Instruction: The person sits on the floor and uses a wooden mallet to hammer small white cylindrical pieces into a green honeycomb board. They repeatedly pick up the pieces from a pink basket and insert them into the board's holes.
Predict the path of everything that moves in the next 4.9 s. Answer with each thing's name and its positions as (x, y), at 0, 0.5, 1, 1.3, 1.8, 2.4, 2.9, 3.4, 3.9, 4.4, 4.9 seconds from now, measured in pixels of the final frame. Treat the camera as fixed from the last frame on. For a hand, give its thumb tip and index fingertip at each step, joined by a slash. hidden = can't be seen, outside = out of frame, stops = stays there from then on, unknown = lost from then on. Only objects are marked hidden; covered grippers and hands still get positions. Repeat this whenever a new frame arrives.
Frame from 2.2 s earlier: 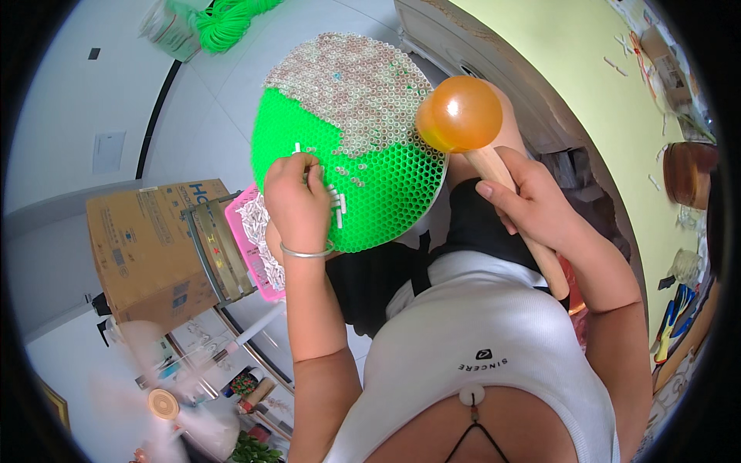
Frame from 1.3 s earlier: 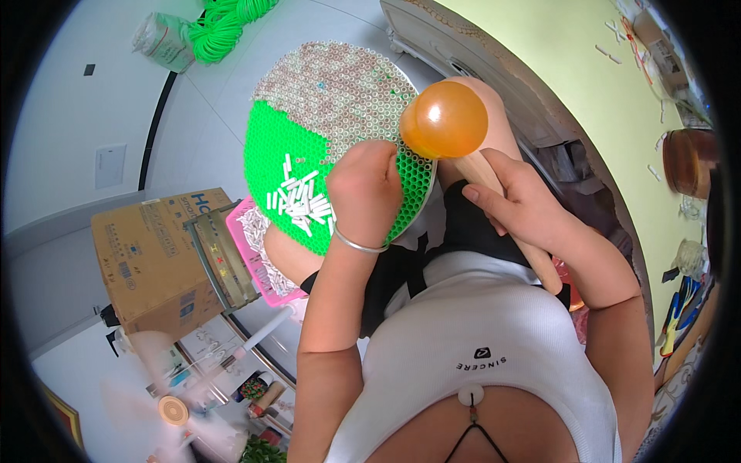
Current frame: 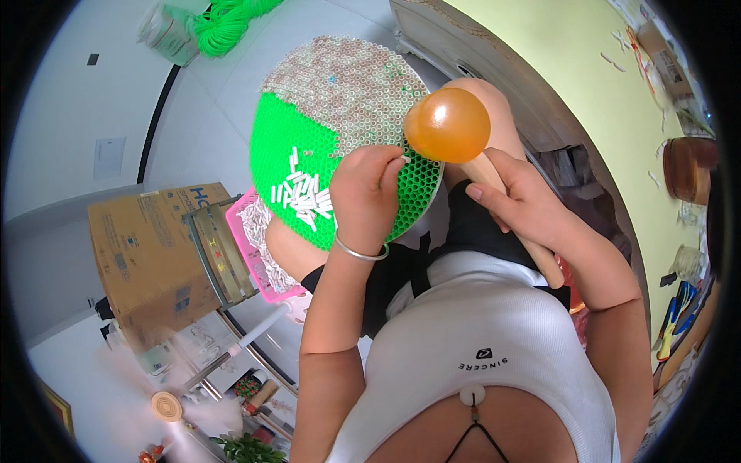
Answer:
wooden mallet with orange head: (475, 163) (476, 160) (474, 150) (481, 163) (481, 164) (485, 177) (508, 147) (499, 165) (491, 172) (480, 176) (501, 163)
small white tube: hidden hidden (326, 188) (321, 167) (413, 159) hidden hidden hidden hidden hidden hidden
small white tube: hidden hidden hidden hidden hidden hidden hidden hidden hidden (334, 202) (382, 176)
left hand: (394, 159)/(393, 149) (409, 155)/(409, 145) (319, 195)/(317, 182) (327, 188)/(326, 179) (398, 163)/(398, 155) (368, 161)/(367, 150) (361, 166)/(356, 154) (415, 164)/(420, 159) (417, 165)/(419, 156) (337, 205)/(331, 193) (379, 183)/(378, 178)
right hand: (467, 189)/(479, 185) (466, 189)/(475, 184) (470, 187)/(485, 175) (474, 191)/(486, 187) (472, 192)/(489, 189) (474, 209)/(485, 185) (496, 178)/(506, 184) (490, 196)/(500, 195) (483, 207)/(492, 201) (473, 209)/(487, 193) (493, 194)/(500, 193)

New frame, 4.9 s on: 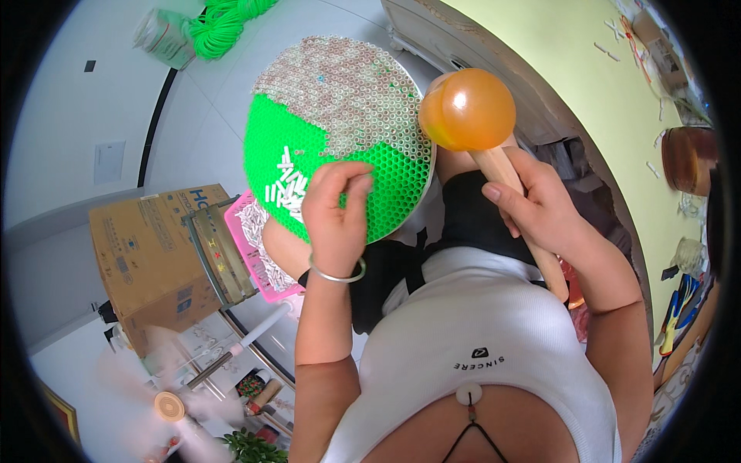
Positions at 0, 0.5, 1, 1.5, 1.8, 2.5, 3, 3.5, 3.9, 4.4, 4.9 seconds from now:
wooden mallet with orange head: (490, 156) (491, 159) (467, 176) (493, 161) (498, 165) (483, 174) (487, 164) (462, 161) (428, 146) (446, 156) (448, 159)
small white tube: hidden hidden (327, 197) (408, 170) hidden hidden hidden hidden hidden hidden hidden
small white tube: hidden hidden hidden hidden hidden (331, 201) (366, 159) (376, 144) hidden hidden hidden
small white tube: hidden hidden hidden hidden hidden hidden hidden hidden hidden (289, 149) (366, 150)
left hand: (368, 180)/(366, 176) (413, 167)/(415, 160) (322, 203)/(320, 195) (404, 178)/(399, 169) (417, 170)/(419, 161) (333, 213)/(326, 209) (358, 166)/(357, 160) (377, 151)/(371, 141) (296, 180)/(290, 171) (288, 159)/(279, 148) (358, 155)/(355, 149)
right hand: (482, 188)/(491, 186) (483, 190)/(496, 190) (469, 213)/(486, 187) (486, 194)/(497, 190) (489, 196)/(502, 193) (476, 210)/(490, 195) (479, 199)/(491, 192) (462, 198)/(473, 188) (429, 183)/(445, 165) (441, 189)/(453, 182) (441, 188)/(455, 184)

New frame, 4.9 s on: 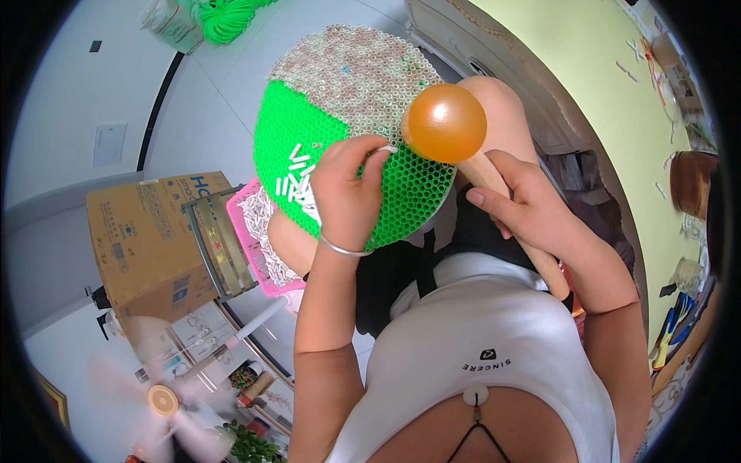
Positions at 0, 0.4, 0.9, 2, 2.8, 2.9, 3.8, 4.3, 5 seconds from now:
wooden mallet with orange head: (475, 166) (474, 163) (447, 162) (456, 166) (474, 145) (474, 146) (463, 146) (465, 148) (457, 154)
left hand: (380, 153)/(379, 147) (397, 148)/(402, 146) (294, 149)/(289, 141) (316, 153)/(310, 139) (384, 153)/(383, 146) (387, 152)/(386, 148) (304, 159)/(301, 147) (374, 152)/(374, 146) (380, 152)/(377, 144)
right hand: (467, 194)/(478, 191) (467, 193)/(477, 190) (445, 188)/(461, 172) (441, 201)/(454, 180) (468, 173)/(472, 172) (469, 174)/(474, 173) (455, 176)/(466, 170) (459, 176)/(464, 169) (450, 185)/(462, 179)

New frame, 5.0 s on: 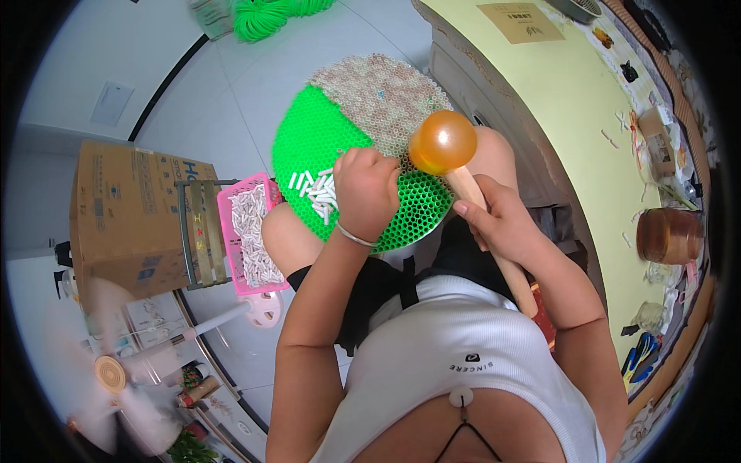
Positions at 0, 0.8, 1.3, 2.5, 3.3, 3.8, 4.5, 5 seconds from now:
wooden mallet with orange head: (462, 182) (465, 182) (463, 184) (465, 182) (462, 183) (461, 186) (431, 195) (486, 177)
small white tube: hidden hidden hidden (295, 176) (388, 174) hidden hidden hidden
left hand: (394, 171)/(395, 163) (344, 161)/(344, 152) (389, 169)/(389, 164) (294, 181)/(289, 172) (385, 175)/(382, 169) (392, 178)/(389, 175) (359, 176)/(359, 169) (390, 182)/(397, 181)
right hand: (453, 205)/(461, 204) (457, 201)/(463, 207) (457, 203)/(460, 207) (458, 201)/(462, 207) (456, 203)/(457, 207) (454, 205)/(456, 207) (434, 219)/(448, 206) (477, 198)/(481, 206)

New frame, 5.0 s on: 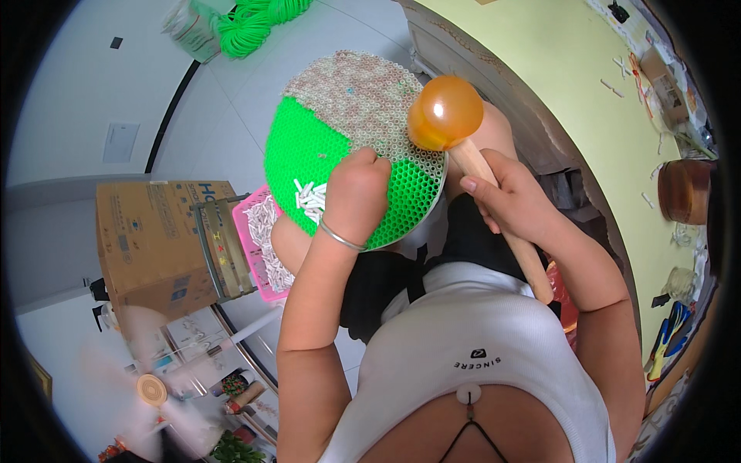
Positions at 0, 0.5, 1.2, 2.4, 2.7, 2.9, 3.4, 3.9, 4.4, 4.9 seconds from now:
wooden mallet with orange head: (468, 155) (418, 187) (456, 168) (412, 162) (456, 156) (463, 157) (450, 168) (419, 180) (434, 164) (462, 158)
small white tube: hidden hidden hidden (296, 179) (300, 184) (339, 176) hidden hidden hidden hidden
left hand: (375, 177)/(382, 174) (296, 184)/(291, 175) (358, 177)/(358, 170) (296, 182)/(288, 176) (297, 184)/(293, 178) (333, 175)/(331, 167) (359, 180)/(359, 178) (335, 177)/(329, 174) (310, 195)/(305, 186) (312, 187)/(310, 173)
right hand: (460, 180)/(470, 187) (422, 216)/(436, 197) (452, 195)/(460, 196) (416, 198)/(432, 183) (450, 183)/(461, 188) (456, 186)/(464, 191) (446, 197)/(454, 196) (419, 215)/(427, 204) (428, 195)/(442, 191) (457, 187)/(467, 192)

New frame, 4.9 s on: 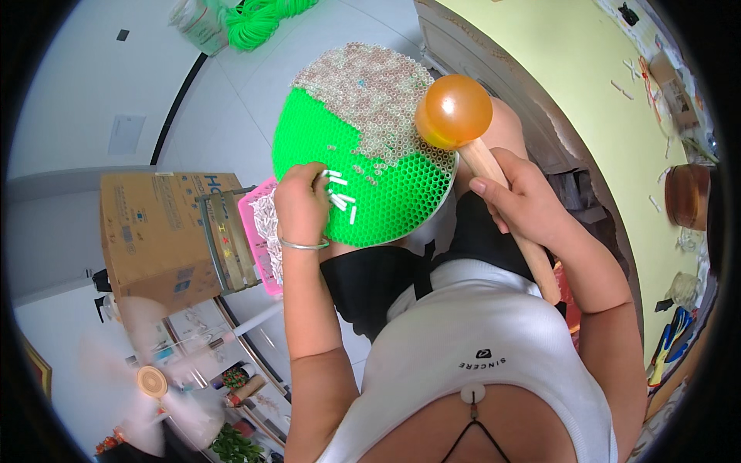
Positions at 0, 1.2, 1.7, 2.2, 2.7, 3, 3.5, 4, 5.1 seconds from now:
wooden mallet with orange head: (476, 153) (454, 168) (478, 151) (478, 157) (446, 165) (485, 149) (482, 153) (481, 153) (493, 148)
left hand: (321, 178)/(320, 164) (358, 162)/(354, 149) (344, 159)/(342, 146) (404, 161)/(403, 154) (323, 183)/(321, 173) (335, 173)/(334, 162) (406, 158)/(407, 157) (412, 156)/(414, 152) (413, 155)/(414, 152)
right hand: (470, 182)/(479, 188) (450, 203)/(461, 193) (469, 181)/(479, 183) (471, 188)/(479, 188) (446, 193)/(463, 179) (480, 178)/(489, 183) (478, 182)/(484, 185) (474, 182)/(481, 186) (486, 176)/(492, 184)

